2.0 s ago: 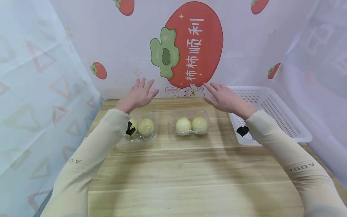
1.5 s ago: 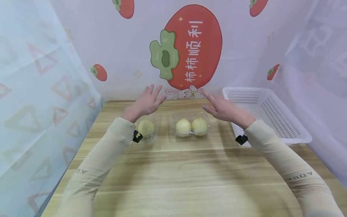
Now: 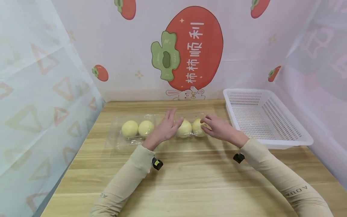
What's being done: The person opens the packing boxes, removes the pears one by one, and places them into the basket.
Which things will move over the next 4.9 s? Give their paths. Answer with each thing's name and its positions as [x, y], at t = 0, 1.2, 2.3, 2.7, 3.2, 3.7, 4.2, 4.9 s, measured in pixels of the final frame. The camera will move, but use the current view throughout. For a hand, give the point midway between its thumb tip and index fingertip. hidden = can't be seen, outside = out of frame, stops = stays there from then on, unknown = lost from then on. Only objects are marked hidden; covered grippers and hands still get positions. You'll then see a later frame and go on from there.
left hand: [177, 113] [180, 123] [178, 127] [178, 127] [176, 127] [174, 126] [174, 128] [171, 128]
right hand: [199, 126] [200, 133] [202, 133] [203, 131] [205, 131] [203, 132] [203, 132] [202, 127]

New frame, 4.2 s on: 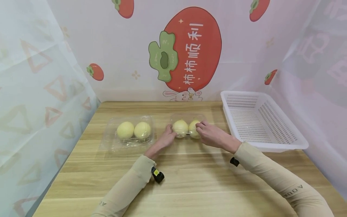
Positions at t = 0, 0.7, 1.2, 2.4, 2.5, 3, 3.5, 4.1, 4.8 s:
left hand: [171, 129] [168, 129] [167, 128] [168, 129] [168, 129] [168, 129] [168, 121] stops
right hand: [200, 134] [199, 129] [200, 122] [201, 102] [201, 100] [202, 102] [200, 105] [194, 113] [189, 123]

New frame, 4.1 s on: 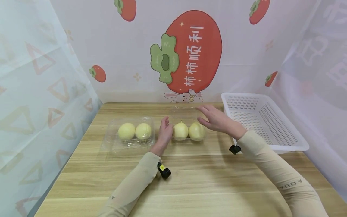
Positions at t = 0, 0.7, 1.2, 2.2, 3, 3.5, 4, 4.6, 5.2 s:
yellow pear: [196, 131] [196, 131] [196, 131] [195, 131] [195, 131] [195, 127] [199, 121] [208, 111] [220, 104]
right hand: [194, 114] [189, 124] [188, 126] [185, 131] [185, 131] [188, 125] [190, 119] [199, 110] [212, 100]

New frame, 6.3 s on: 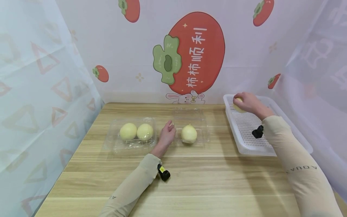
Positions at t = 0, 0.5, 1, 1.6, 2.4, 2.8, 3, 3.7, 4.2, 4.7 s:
yellow pear: [240, 105] [245, 109] [250, 112] [256, 118] [257, 120] [254, 120] stops
right hand: [232, 99] [236, 103] [243, 107] [248, 112] [250, 113] [248, 106] [246, 103] [235, 97] [230, 97] [218, 102]

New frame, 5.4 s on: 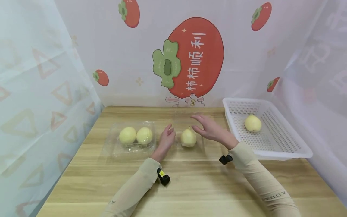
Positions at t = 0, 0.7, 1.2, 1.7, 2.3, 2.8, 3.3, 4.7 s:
yellow pear: [188, 138] [188, 138] [187, 138] [186, 137] [186, 137] [188, 136] [191, 128] [220, 107]
right hand: [189, 122] [182, 132] [180, 133] [177, 135] [176, 136] [178, 136] [182, 128] [211, 102]

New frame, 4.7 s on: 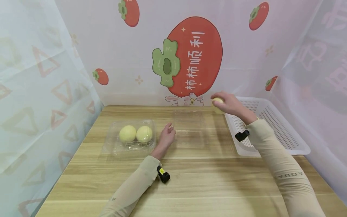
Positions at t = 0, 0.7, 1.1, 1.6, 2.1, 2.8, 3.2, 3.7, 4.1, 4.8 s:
yellow pear: [219, 105] [229, 105] [234, 106] [236, 110] [238, 115] [239, 120] stops
right hand: [210, 100] [221, 99] [227, 100] [229, 103] [229, 109] [228, 115] [228, 117] [232, 114] [235, 107] [228, 103]

